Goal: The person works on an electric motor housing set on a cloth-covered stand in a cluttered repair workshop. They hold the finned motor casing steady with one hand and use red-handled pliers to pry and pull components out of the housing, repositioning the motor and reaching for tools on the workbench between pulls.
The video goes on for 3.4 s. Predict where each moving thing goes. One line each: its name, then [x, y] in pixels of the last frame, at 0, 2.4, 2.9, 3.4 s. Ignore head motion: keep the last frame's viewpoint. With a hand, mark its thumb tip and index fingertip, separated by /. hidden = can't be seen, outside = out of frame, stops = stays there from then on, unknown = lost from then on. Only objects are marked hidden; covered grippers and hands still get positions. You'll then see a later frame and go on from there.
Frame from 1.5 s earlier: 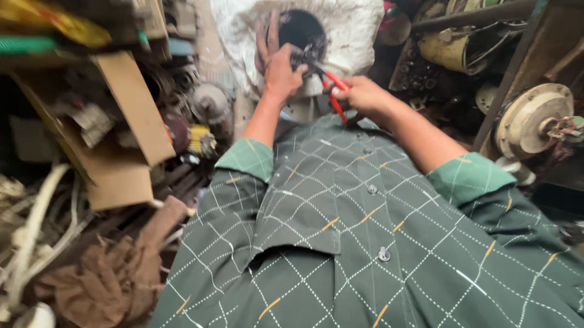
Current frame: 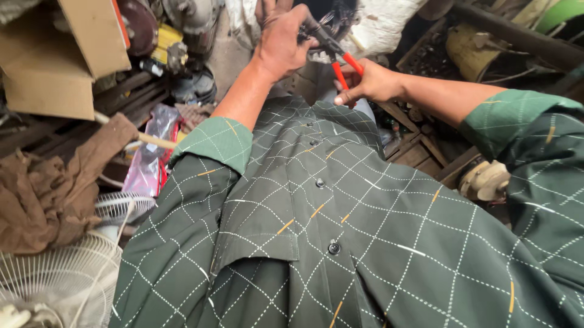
right hand: [336, 103]/[343, 91] [342, 93]/[342, 88] [329, 95]/[340, 88] [354, 66]/[343, 79]

